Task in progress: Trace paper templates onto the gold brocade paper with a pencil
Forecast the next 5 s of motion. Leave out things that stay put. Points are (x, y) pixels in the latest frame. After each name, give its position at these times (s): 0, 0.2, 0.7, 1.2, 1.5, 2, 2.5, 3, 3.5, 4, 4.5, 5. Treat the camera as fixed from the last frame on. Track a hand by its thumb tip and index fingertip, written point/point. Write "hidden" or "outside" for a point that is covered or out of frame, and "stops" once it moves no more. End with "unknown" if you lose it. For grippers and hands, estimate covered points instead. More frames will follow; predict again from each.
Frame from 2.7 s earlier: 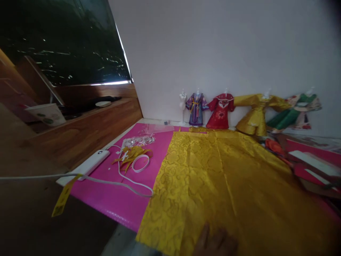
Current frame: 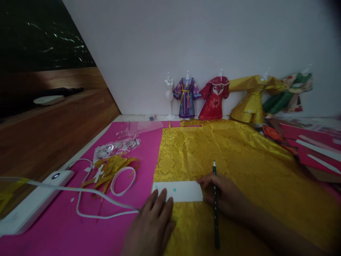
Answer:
white paper template: (177, 191) (177, 191) (178, 191) (178, 197) (178, 197) (186, 230) (185, 230) (183, 230) (185, 232) (185, 233) (184, 231) (183, 230)
dark green pencil: (216, 204) (218, 204) (219, 203) (222, 207) (222, 206) (224, 205) (223, 205) (223, 205) (224, 205) (223, 204) stops
left hand: (173, 218)/(172, 200) (173, 217)/(171, 199) (174, 218)/(173, 200) (173, 219)/(173, 206) (175, 224)/(173, 204) outside/(177, 238) outside/(177, 242) outside/(175, 239) outside/(178, 243) outside/(173, 239) outside/(182, 237) outside/(182, 238)
right hand: (206, 197)/(206, 191) (206, 190)/(206, 190) (210, 185)/(207, 187) (210, 187)/(207, 190) stops

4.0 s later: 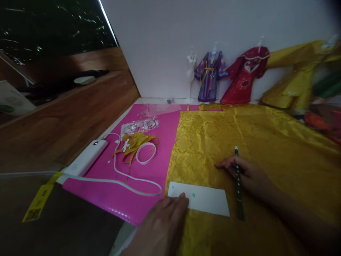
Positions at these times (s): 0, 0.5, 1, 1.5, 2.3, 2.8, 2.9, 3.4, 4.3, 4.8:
white paper template: (198, 198) (196, 197) (195, 198) (196, 199) (196, 197) (194, 196) (194, 197) (192, 194) (193, 148) (193, 149)
dark green pencil: (238, 183) (238, 182) (236, 181) (237, 182) (237, 180) (234, 180) (233, 180) (240, 176) (250, 175) (256, 167)
left hand: (171, 223)/(187, 201) (192, 224)/(195, 201) (197, 236)/(194, 203) (197, 240)/(195, 204) (200, 231)/(195, 201) (207, 237)/(200, 200) (210, 238)/(199, 199) (208, 233)/(199, 195) (191, 162)/(195, 151) (187, 158)/(192, 150)
right hand: (226, 167)/(226, 171) (226, 168)/(227, 171) (226, 168)/(225, 170) (226, 168)/(227, 170) (226, 165)/(226, 168) (223, 170)/(225, 170) (223, 170)/(225, 170) (226, 164)/(228, 165) (231, 157)/(228, 161) (236, 155)/(236, 161)

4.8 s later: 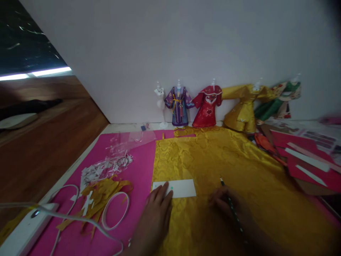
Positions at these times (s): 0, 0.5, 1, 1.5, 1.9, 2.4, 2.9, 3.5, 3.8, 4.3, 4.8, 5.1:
dark green pencil: (233, 211) (217, 217) (217, 216) (218, 213) (222, 215) (232, 212) (234, 198) (224, 211) (210, 188) (208, 193) stops
left hand: (169, 204)/(173, 191) (174, 204)/(176, 188) (185, 212)/(177, 188) (179, 203)/(176, 188) (176, 198)/(179, 185) (178, 200)/(180, 186) (177, 200)/(179, 186) (181, 205)/(180, 187) (180, 204)/(180, 186) (182, 206)/(181, 187) stops
right hand: (215, 198)/(216, 203) (209, 198)/(206, 198) (208, 198)/(205, 198) (209, 197)/(206, 197) (210, 196)/(207, 196) (213, 193)/(214, 194) (216, 188)/(218, 192) (212, 195)/(210, 194) (202, 176)/(199, 176) (199, 177)/(196, 179) stops

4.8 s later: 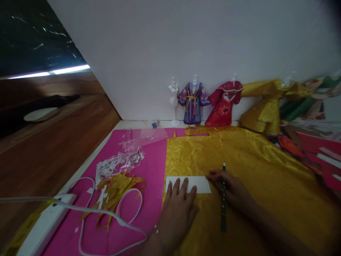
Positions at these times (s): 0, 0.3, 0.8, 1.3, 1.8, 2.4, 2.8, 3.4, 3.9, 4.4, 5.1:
dark green pencil: (224, 197) (223, 197) (223, 197) (222, 196) (229, 193) (265, 173) (264, 185) (226, 194) (243, 178) (245, 174) (217, 187)
left hand: (194, 208)/(196, 188) (194, 208)/(196, 188) (194, 207)/(195, 187) (193, 204)/(198, 187) (194, 204)/(198, 188) (201, 213)/(198, 188) (206, 215)/(199, 188) (207, 217)/(199, 189) (205, 215)/(198, 188) (201, 211)/(198, 186) (201, 212)/(200, 185)
right hand: (215, 180)/(212, 183) (214, 181)/(212, 183) (214, 181)/(213, 183) (214, 179)/(211, 181) (219, 175)/(216, 177) (249, 161)/(232, 164) (229, 167)/(226, 169) (204, 183)/(199, 177) (215, 168)/(212, 165) (220, 164)/(216, 163) (210, 176)/(208, 168)

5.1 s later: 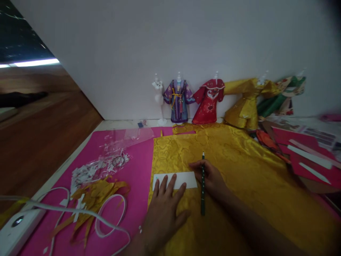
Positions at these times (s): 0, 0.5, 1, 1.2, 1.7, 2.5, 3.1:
dark green pencil: (203, 184) (205, 184) (202, 187) (203, 191) (200, 193) (220, 181) (238, 163)
right hand: (196, 174)/(194, 167) (195, 173)/(196, 168) (194, 177)/(191, 171) (193, 180)/(190, 173) (193, 180)/(189, 175) (200, 166)/(201, 165) (224, 153)/(212, 158)

